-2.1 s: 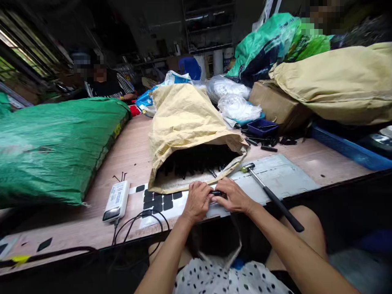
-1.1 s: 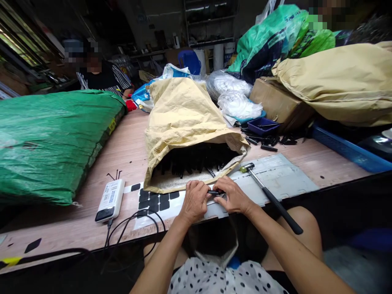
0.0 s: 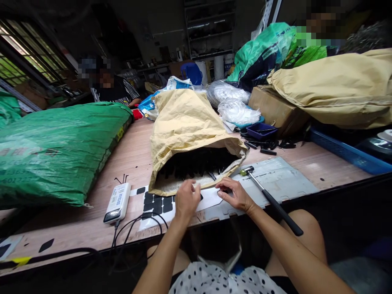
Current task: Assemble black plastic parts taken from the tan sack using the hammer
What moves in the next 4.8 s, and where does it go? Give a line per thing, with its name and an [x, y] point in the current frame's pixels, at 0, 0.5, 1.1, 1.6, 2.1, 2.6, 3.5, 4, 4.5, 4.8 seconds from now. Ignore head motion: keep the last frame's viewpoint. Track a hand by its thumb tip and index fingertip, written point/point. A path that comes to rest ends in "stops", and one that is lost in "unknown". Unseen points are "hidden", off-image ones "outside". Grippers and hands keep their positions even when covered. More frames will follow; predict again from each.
small hammer with black handle: [273, 201] [273, 201] [272, 198] [242, 212] [247, 214] [276, 201] [271, 200] stops
black plastic pen-shaped part: hidden [181, 182] [210, 194] [209, 194] [209, 194] [208, 192] [211, 193] [211, 193] [208, 194] [213, 199]
left hand: [198, 186]/[197, 185] [184, 182]/[182, 182] [210, 197]/[209, 193] [210, 197]/[210, 193] [210, 197]/[210, 193] [209, 193]/[209, 192] [209, 194]/[211, 193] [206, 190]/[207, 202] [206, 190]/[208, 201] [215, 199]/[215, 201]
right hand: [218, 193]/[216, 190] [230, 182]/[228, 182] [258, 185]/[260, 184] [230, 201]/[220, 187] [234, 201]/[223, 188] [263, 188]/[255, 177] [214, 194]/[217, 197] [213, 198]/[217, 197] [226, 187]/[227, 187] [227, 185]/[228, 187]

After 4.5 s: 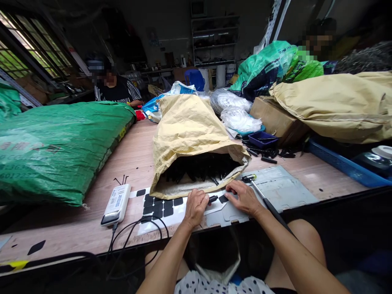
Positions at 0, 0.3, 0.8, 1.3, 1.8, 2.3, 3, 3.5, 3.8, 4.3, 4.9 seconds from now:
small hammer with black handle: [271, 208] [271, 208] [271, 208] [271, 208] [271, 208] [272, 208] [248, 218] [248, 218] [259, 215] [271, 207] [272, 209]
black plastic pen-shaped part: [210, 200] [215, 205] [213, 241] hidden hidden hidden hidden hidden hidden hidden hidden
left hand: [208, 195]/[209, 207] [217, 205]/[217, 207] [220, 252]/[219, 247] [183, 176]/[180, 177] [209, 198]/[208, 196] [212, 201]/[211, 196] [213, 201]/[213, 196] [213, 201]/[213, 196] [213, 201]/[213, 197] [212, 196]/[213, 196] [209, 195]/[212, 195]
right hand: [228, 194]/[229, 193] [228, 192]/[229, 193] [229, 192]/[230, 193] [229, 192]/[230, 193] [229, 191]/[230, 193] [258, 192]/[259, 189] [233, 203]/[223, 191] [232, 203]/[223, 190] [243, 199]/[234, 186] [256, 191]/[252, 182] [218, 196]/[218, 200]

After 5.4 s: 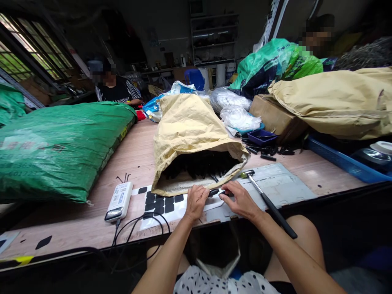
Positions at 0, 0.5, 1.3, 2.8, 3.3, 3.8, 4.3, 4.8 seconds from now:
small hammer with black handle: [270, 204] [270, 204] [270, 204] [271, 203] [262, 212] [244, 215] [256, 208] [271, 203]
left hand: [209, 189]/[211, 199] [209, 189]/[210, 200] [223, 242]/[221, 234] [214, 195]/[214, 191] [214, 196]/[215, 192] [214, 197]/[213, 195] [214, 197]/[214, 194] [210, 187]/[210, 197]
right hand: [223, 195]/[222, 192] [228, 185]/[225, 180] [229, 185]/[226, 181] [252, 184]/[257, 179] [244, 193]/[243, 186] [227, 203]/[217, 191] [238, 194]/[231, 181] [258, 187]/[253, 177]

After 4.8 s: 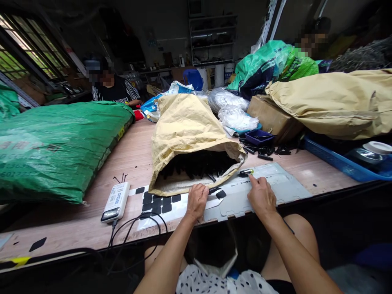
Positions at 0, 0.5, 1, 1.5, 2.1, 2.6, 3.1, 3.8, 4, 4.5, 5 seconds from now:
small hammer with black handle: [268, 202] [258, 204] [257, 203] stops
black plastic pen-shaped part: [212, 191] [213, 192] [231, 251] hidden hidden hidden hidden hidden hidden hidden hidden
left hand: [207, 187]/[208, 197] [208, 187]/[208, 198] [228, 247]/[227, 252] [229, 248]/[229, 247] unknown
right hand: [255, 187]/[250, 177] [247, 179]/[245, 174] stops

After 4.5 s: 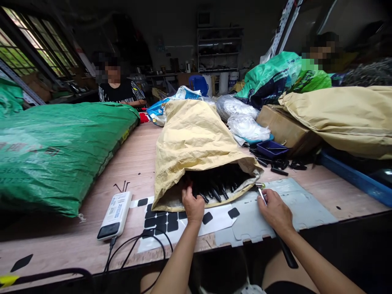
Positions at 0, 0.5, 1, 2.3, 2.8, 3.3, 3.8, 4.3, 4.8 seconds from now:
small hammer with black handle: [276, 224] [275, 223] [275, 222] [273, 220] [273, 220] [274, 222] [275, 223] [280, 254] [261, 258]
black plastic pen-shaped part: hidden [196, 188] [196, 190] [200, 190] [200, 190] [220, 216] [215, 222] stops
left hand: [196, 197]/[193, 180] [196, 193]/[197, 180] [196, 195]/[199, 181] [198, 196]/[204, 182] [198, 196]/[203, 183] [211, 218]/[225, 211] [212, 227]/[220, 210] [219, 226]/[222, 219] [220, 227]/[221, 220]
right hand: [261, 196]/[262, 194] [262, 197]/[262, 194] [262, 197]/[262, 194] [262, 196]/[262, 192] [261, 196]/[262, 193] [262, 196]/[262, 193] [262, 196]/[262, 195] [259, 229]/[253, 217] [242, 234]/[232, 219]

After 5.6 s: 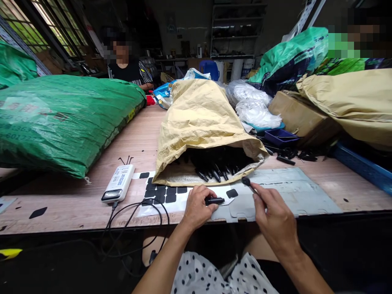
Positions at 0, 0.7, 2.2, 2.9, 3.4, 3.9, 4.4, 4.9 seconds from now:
small hammer with black handle: [276, 219] [288, 211] [289, 211] [289, 211] [255, 229] [260, 225] [249, 230] [264, 223]
black plastic pen-shaped part: hidden hidden [197, 175] [215, 197] stops
left hand: [215, 206]/[217, 200] [214, 195]/[218, 199] [200, 178]/[196, 180] [218, 200]/[216, 196] stops
right hand: [258, 197]/[252, 184] [265, 191]/[262, 182] [264, 191]/[262, 182] [265, 191]/[263, 183] [236, 206]/[229, 193] [242, 200]/[237, 189] [229, 205]/[220, 194] [246, 199]/[240, 186]

